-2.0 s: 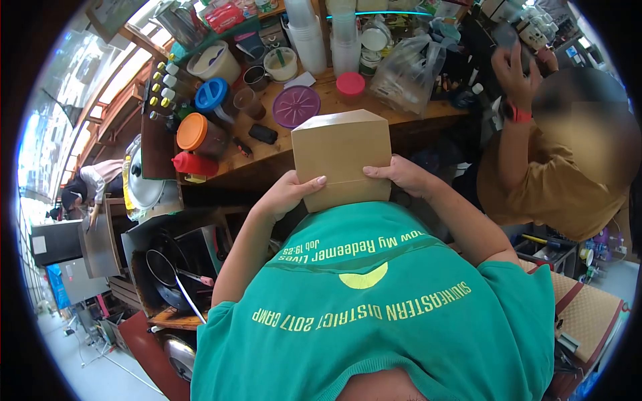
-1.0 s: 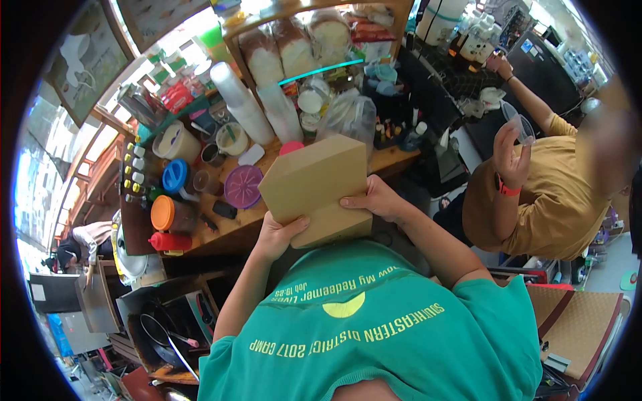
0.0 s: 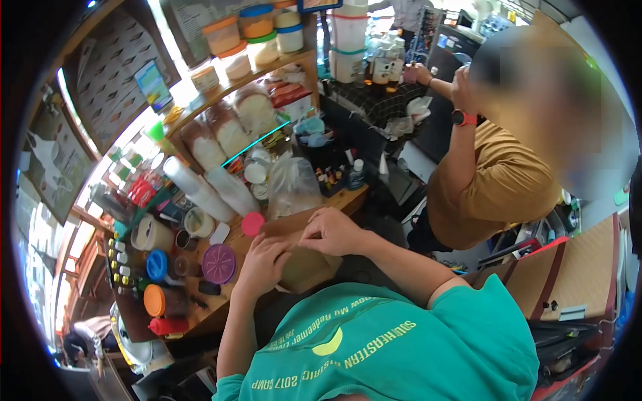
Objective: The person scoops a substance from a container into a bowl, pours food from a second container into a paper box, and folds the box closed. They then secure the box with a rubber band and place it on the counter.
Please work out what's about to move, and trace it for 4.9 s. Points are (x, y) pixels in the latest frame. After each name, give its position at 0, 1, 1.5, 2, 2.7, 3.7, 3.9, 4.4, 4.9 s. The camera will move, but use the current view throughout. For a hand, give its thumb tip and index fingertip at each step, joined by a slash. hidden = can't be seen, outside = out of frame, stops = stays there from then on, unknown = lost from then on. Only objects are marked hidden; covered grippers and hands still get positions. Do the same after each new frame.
brown paper takeaway box: (303, 253) (344, 251) (345, 243) (339, 242) (303, 256) (298, 253) (297, 254) (286, 248) (245, 259)
round purple lid: (219, 264) (219, 256) (224, 256) (222, 254) (225, 257) (222, 253) (220, 253) (192, 235) (206, 239)
left hand: (288, 254)/(288, 244) (233, 252)/(208, 243) (240, 246)/(205, 245) (243, 269)/(220, 234) (214, 243)/(210, 244) (243, 253)/(225, 229) (242, 249)/(226, 230) (190, 234)/(188, 238) (210, 257)/(211, 261)
right hand: (306, 241)/(308, 240) (367, 248)/(358, 236) (370, 242)/(361, 230) (365, 242)/(356, 231) (326, 254)/(319, 243) (321, 256)/(315, 244) (320, 256)/(314, 244) (298, 229)/(298, 229) (244, 235)/(245, 237)

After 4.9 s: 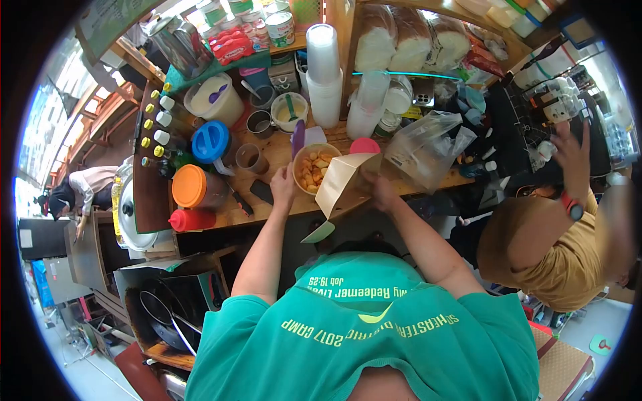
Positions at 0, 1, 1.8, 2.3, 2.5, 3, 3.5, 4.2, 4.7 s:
brown paper takeaway box: (343, 190) (410, 192) (416, 215) (428, 207) (426, 204) (425, 199) (427, 199) (426, 201) (422, 201)
round purple lid: (298, 139) (314, 141) stops
clear plastic tub with green band: (316, 168) (323, 172) (450, 169) (482, 164) (481, 156) (476, 146) (469, 140) stops
left hand: (292, 162)/(287, 165) (297, 175)/(296, 168) (419, 190)/(440, 141) (439, 182)/(477, 125) (439, 176)/(470, 108) (436, 167)/(457, 85) (433, 157)/(436, 65) (434, 148)/(429, 56) (433, 148)/(425, 54)
right hand: (361, 165)/(354, 165) (434, 191)/(425, 186) (450, 186)/(445, 182) (467, 189)/(446, 172) (468, 189)/(443, 168) (467, 188)/(445, 159) (469, 187)/(448, 158) (470, 190)/(448, 161) (466, 189)/(443, 164)

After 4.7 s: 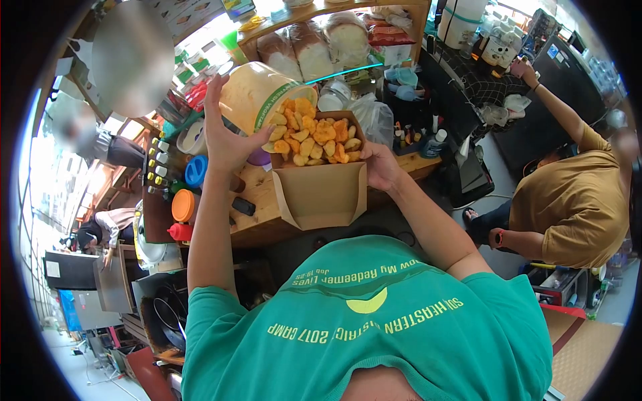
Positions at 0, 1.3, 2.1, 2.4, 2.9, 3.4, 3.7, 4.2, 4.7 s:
clear plastic tub with green band: (266, 100) (249, 108) (251, 113) (249, 115) (265, 111) (284, 110) (316, 106) (321, 102) (321, 101)
left hand: (269, 121)/(219, 73) (259, 128)/(208, 84) (257, 115)/(206, 73) (253, 113)/(206, 72) (267, 107)/(220, 64) (284, 105)/(245, 58) (325, 114)/(292, 49) (330, 115)/(294, 44) (331, 115)/(290, 44)
right hand: (361, 150)/(336, 137) (354, 149)/(330, 138) (364, 157)/(345, 128) (366, 159)/(346, 131) (361, 161)/(342, 136) (360, 164)/(342, 140) (354, 163)/(339, 137) stops

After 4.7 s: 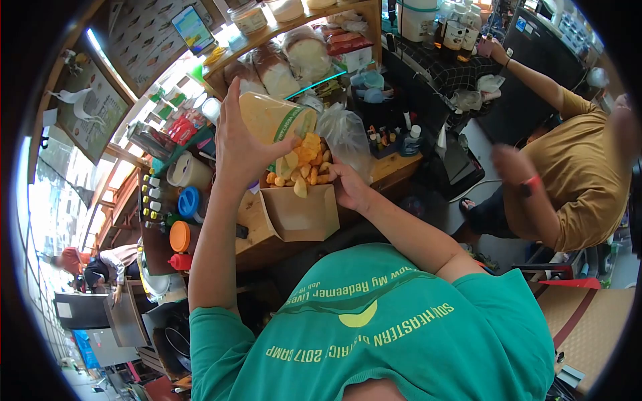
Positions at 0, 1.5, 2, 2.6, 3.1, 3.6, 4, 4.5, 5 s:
brown paper takeaway box: (300, 193) (287, 212) (279, 203) stops
clear plastic tub with green band: (275, 123) (231, 165) (224, 154) (224, 153) (223, 154) (218, 156) (216, 156) (209, 159) (205, 160)
left hand: (288, 134)/(237, 76) (239, 168)/(192, 133) (236, 162)/(189, 127) (235, 159)/(187, 126) (234, 155)/(185, 126) (226, 155)/(179, 131) (228, 157)/(180, 132) (217, 159)/(170, 141) (210, 158)/(164, 145)
right hand: (327, 174)/(313, 149) (316, 196)/(300, 172) (308, 188)/(293, 165) stops

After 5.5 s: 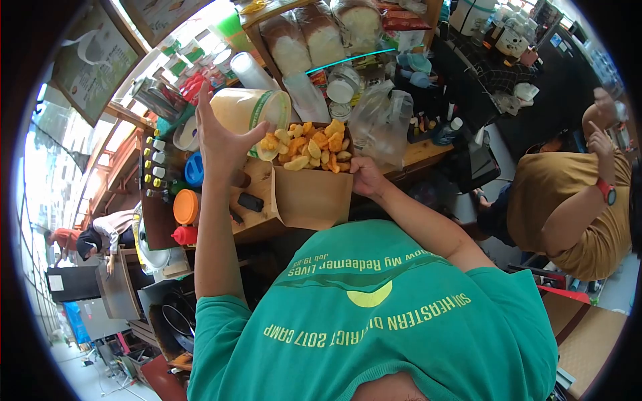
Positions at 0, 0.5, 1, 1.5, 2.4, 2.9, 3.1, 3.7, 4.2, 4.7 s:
brown paper takeaway box: (312, 176) (313, 176) (315, 174) (313, 174) (327, 184) (341, 190) (348, 190) (364, 192) (354, 206) (344, 200)
clear plastic tub with green band: (250, 118) (242, 117) (239, 120) (290, 110) (365, 115) (356, 136) (279, 157) (287, 183) (367, 171) (260, 176)
left hand: (265, 121)/(208, 79) (252, 117)/(194, 86) (239, 115)/(186, 98) (295, 119)/(229, 67) (329, 150)/(303, 85) (324, 168)/(272, 122) (253, 173)/(218, 177) (264, 190)/(255, 191) (340, 196)/(327, 166) (249, 194)/(241, 193)
right hand: (351, 166)/(333, 138) (352, 166)/(333, 137) (353, 164)/(334, 137) (353, 161)/(336, 137) (365, 166)/(347, 135) (377, 172)/(355, 146) (386, 176)/(361, 158) (401, 180)/(378, 163) (387, 182)/(362, 163) (379, 185)/(358, 174)

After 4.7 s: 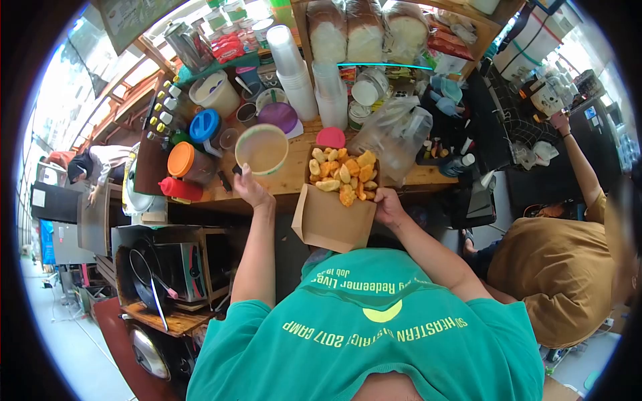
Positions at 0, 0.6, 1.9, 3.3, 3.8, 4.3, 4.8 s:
brown paper takeaway box: (337, 199) (335, 189) (346, 186) (303, 202) (305, 199) (307, 190) (307, 184)
round purple lid: (277, 117) (277, 117) (278, 137) (265, 131) stops
clear plastic tub with green band: (262, 150) (265, 132) stops
left hand: (246, 165)/(239, 162) (258, 152)/(239, 150) (285, 160)/(282, 143) (273, 224)/(278, 219) (273, 226)/(277, 219) (280, 218)/(279, 212) (277, 211)/(280, 201)
right hand: (376, 196)/(358, 179) (372, 194)/(359, 173) (384, 191)/(369, 173) (333, 195)/(320, 187) (331, 193)/(319, 188) (339, 186)/(331, 170) (333, 204)/(328, 191)

